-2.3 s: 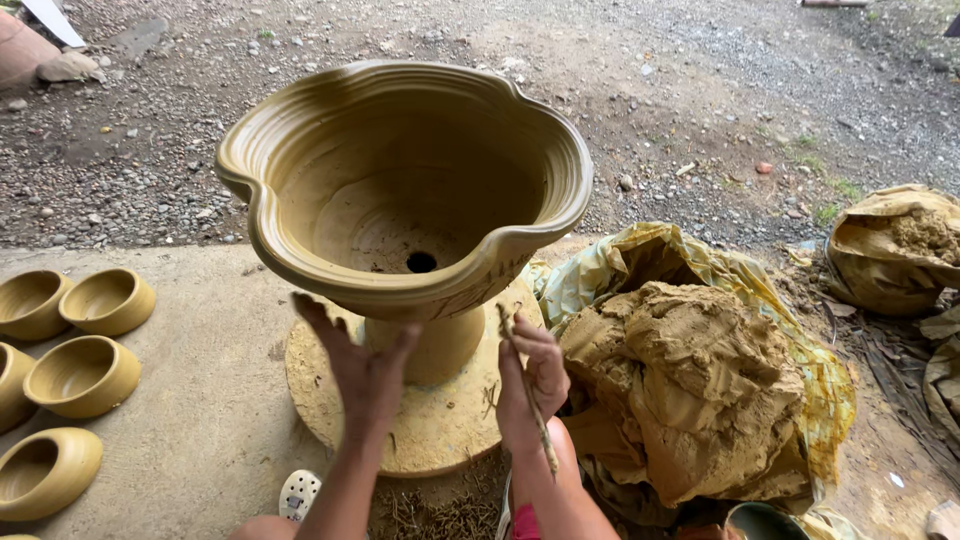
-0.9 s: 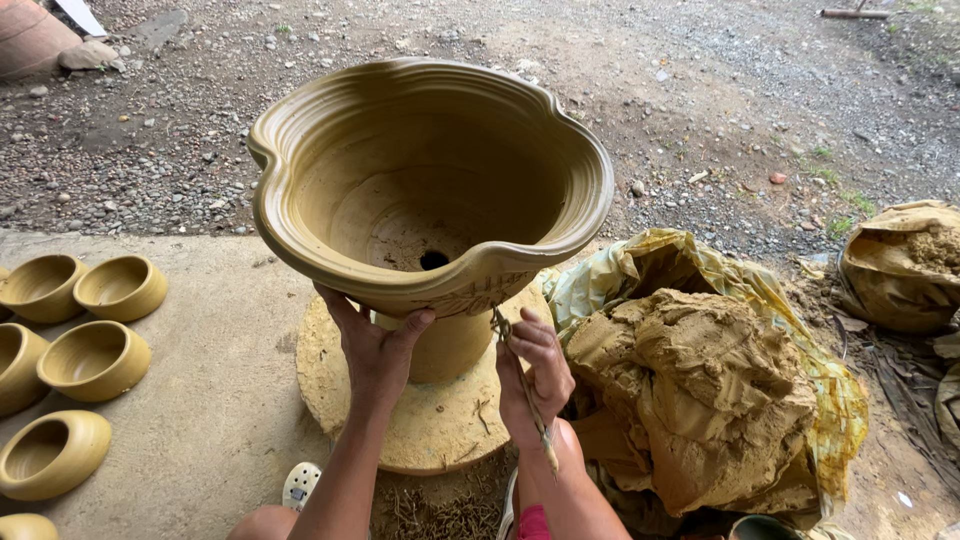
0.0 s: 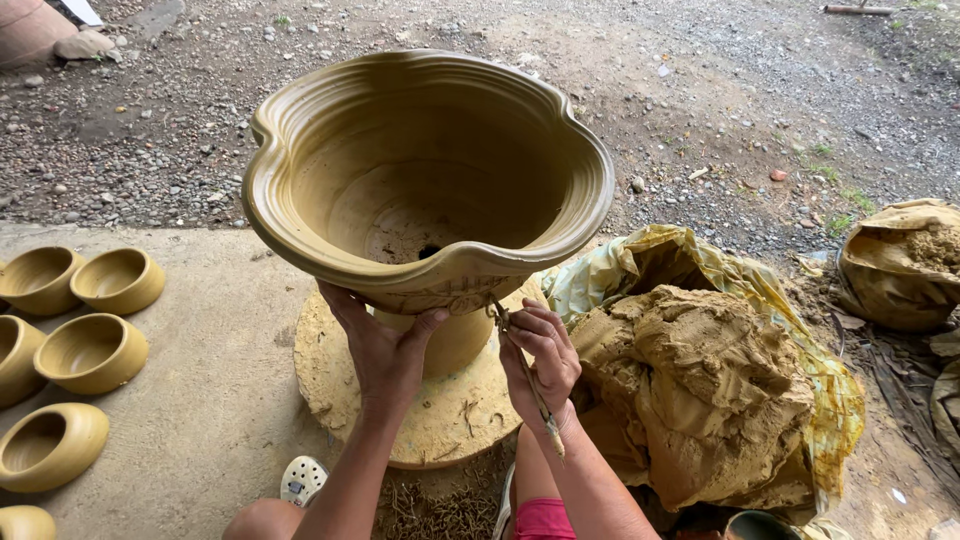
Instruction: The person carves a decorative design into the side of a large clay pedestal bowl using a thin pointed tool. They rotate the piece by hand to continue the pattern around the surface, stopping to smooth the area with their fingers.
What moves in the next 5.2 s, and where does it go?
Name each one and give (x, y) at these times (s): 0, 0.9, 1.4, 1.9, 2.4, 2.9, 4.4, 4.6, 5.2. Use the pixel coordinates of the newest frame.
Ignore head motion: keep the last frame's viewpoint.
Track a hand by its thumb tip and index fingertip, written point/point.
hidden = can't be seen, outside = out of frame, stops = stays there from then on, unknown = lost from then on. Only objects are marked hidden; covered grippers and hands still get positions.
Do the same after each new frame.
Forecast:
thin pointed carving tool: (530, 378) (550, 377) (539, 383) (536, 383) (533, 439) (536, 456) (593, 284) (577, 303) (570, 405)
left hand: (447, 314)/(317, 271) (435, 314)/(306, 259) (452, 316)/(314, 270) (447, 317)/(309, 266) (457, 393)/(419, 348) (456, 445)/(452, 441) (444, 329)/(309, 277) (456, 314)/(314, 266) (438, 316)/(313, 255)
right hand: (502, 330)/(512, 331) (518, 327)/(527, 327) (504, 334)/(511, 333) (504, 336)/(510, 335) (495, 405)/(499, 404) (484, 457)/(492, 449) (579, 261)/(581, 246) (558, 274)/(556, 254) (545, 358)/(537, 341)

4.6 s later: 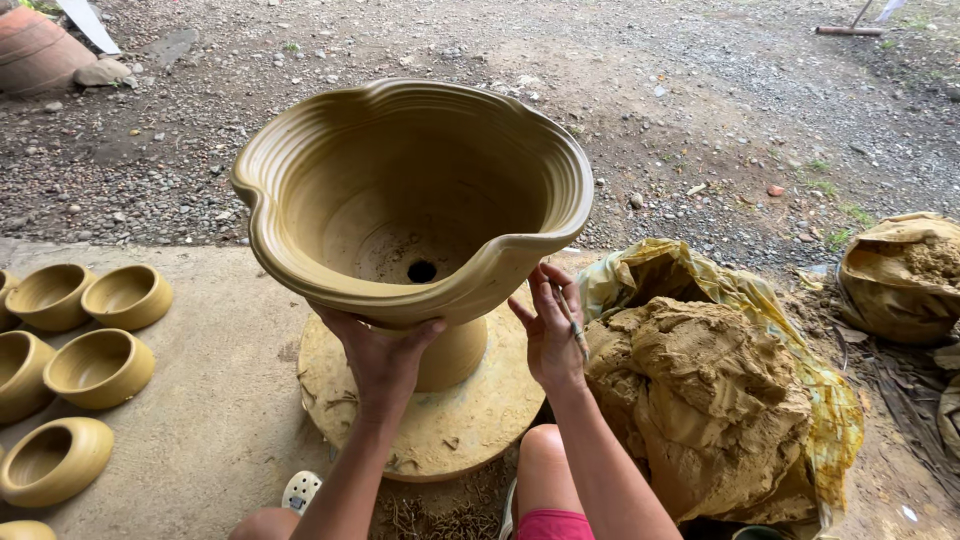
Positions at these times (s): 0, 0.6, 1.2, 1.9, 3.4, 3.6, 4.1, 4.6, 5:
thin pointed carving tool: (567, 314) (558, 414) (481, 388) (498, 379) (520, 460) (529, 448) (536, 376) (553, 371) (589, 359)
left hand: (444, 325)/(309, 280) (428, 327)/(309, 270) (419, 334)/(310, 273) (411, 332)/(305, 272) (431, 427)/(431, 402) (442, 445)/(443, 462) (405, 385)/(314, 338) (400, 325)/(301, 271) (399, 326)/(294, 273)
right hand: (548, 286)/(547, 266) (532, 368)/(525, 351) (454, 346)/(463, 347) (473, 349)/(474, 347) (478, 434)/(481, 431) (480, 439)/(484, 443) (487, 354)/(489, 341) (496, 337)/(501, 329) (534, 325)/(541, 317)

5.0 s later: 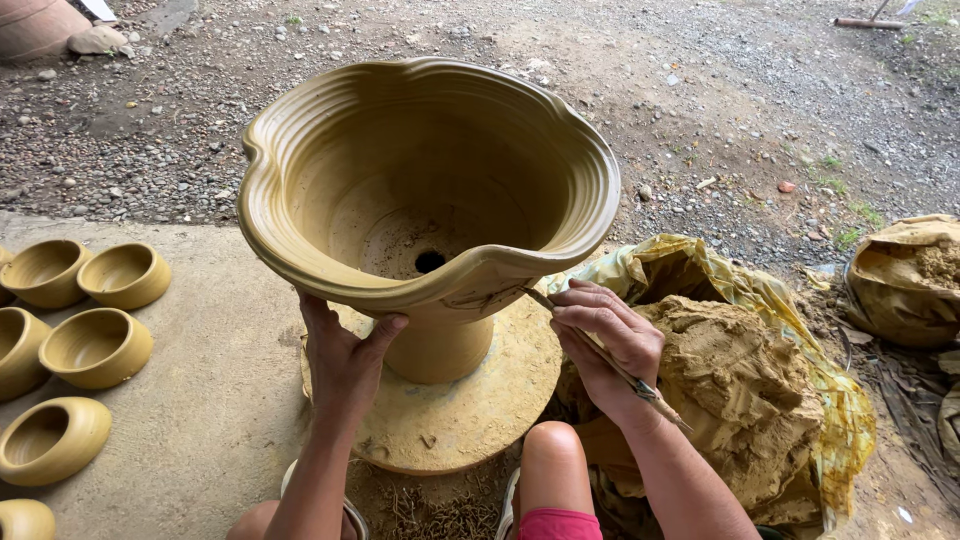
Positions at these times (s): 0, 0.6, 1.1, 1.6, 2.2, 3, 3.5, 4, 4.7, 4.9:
thin pointed carving tool: (609, 360) (604, 448) (533, 383) (534, 393) (520, 394) (493, 462) (510, 397) (507, 390) (493, 385) (487, 384)
left hand: (412, 318)/(303, 259) (434, 417)/(440, 423) (408, 332)/(290, 274) (409, 325)/(312, 267) (405, 327)/(308, 269) (427, 397)/(408, 360) (409, 372)/(404, 386) (421, 322)/(319, 263) (419, 322)/(324, 273) (419, 320)/(322, 272)
right hand: (552, 322)/(560, 314) (523, 410)/(523, 411) (520, 337)/(526, 332) (517, 337)/(522, 342) (503, 342)/(506, 347) (455, 404)/(460, 404) (493, 355)/(502, 352) (492, 349)/(502, 350) (480, 348)/(493, 349) (474, 350)/(485, 349)

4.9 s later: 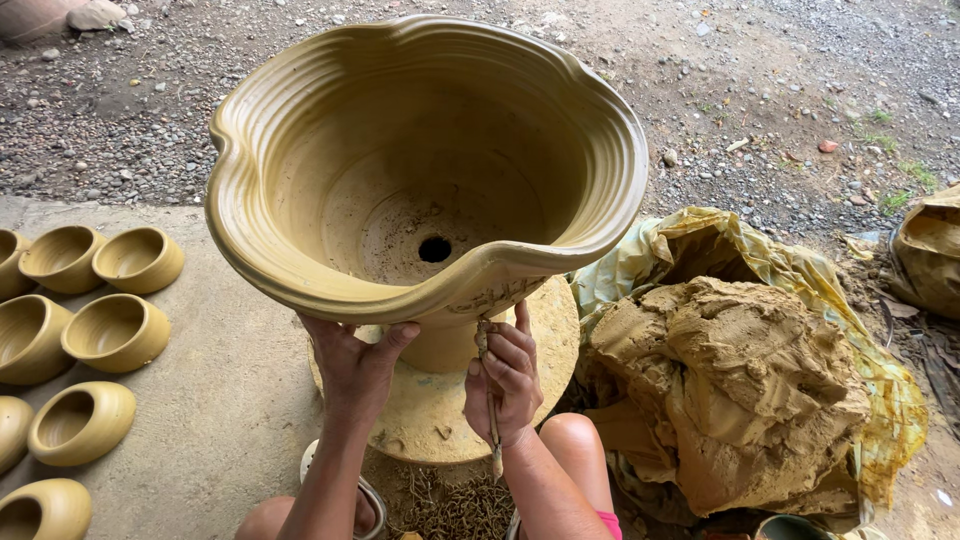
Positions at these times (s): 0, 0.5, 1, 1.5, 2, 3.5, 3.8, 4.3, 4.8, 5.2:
thin pointed carving tool: (490, 397) (504, 385) (534, 395) (524, 387) (524, 403) (567, 393) (533, 419) (530, 392) (567, 408) (547, 407)
left hand: (412, 327)/(306, 272) (412, 326)/(327, 267) (426, 335)/(314, 277) (424, 330)/(323, 272) (421, 328)/(311, 263) (409, 334)/(292, 263) (401, 338)/(290, 264) (404, 336)/(297, 263) (392, 328)/(286, 258) (392, 334)/(286, 258)
right hand: (475, 358)/(487, 359) (491, 348)/(492, 352) (513, 359)/(524, 355) (507, 344)/(517, 347) (495, 357)/(502, 361) (540, 349)/(544, 349) (492, 364)/(498, 367) (507, 347)/(515, 351) (533, 356)/(536, 352) (502, 353)/(502, 352)

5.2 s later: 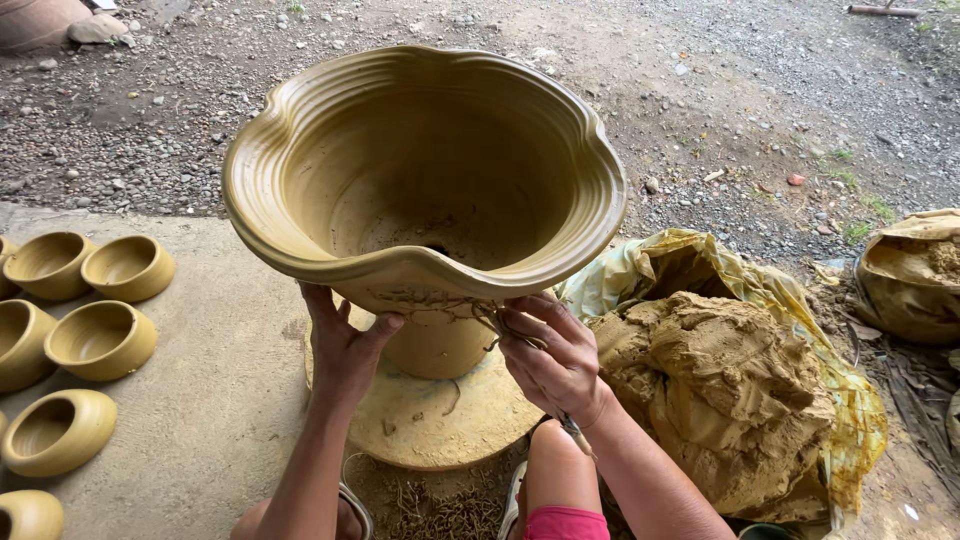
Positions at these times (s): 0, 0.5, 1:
thin pointed carving tool: (543, 382) (618, 353) (652, 356)
left hand: (402, 322)/(304, 253) (397, 322)/(302, 253) (422, 324)/(310, 270)
right hand: (503, 336)/(504, 333) (561, 311)/(559, 307) (594, 309)/(599, 303)

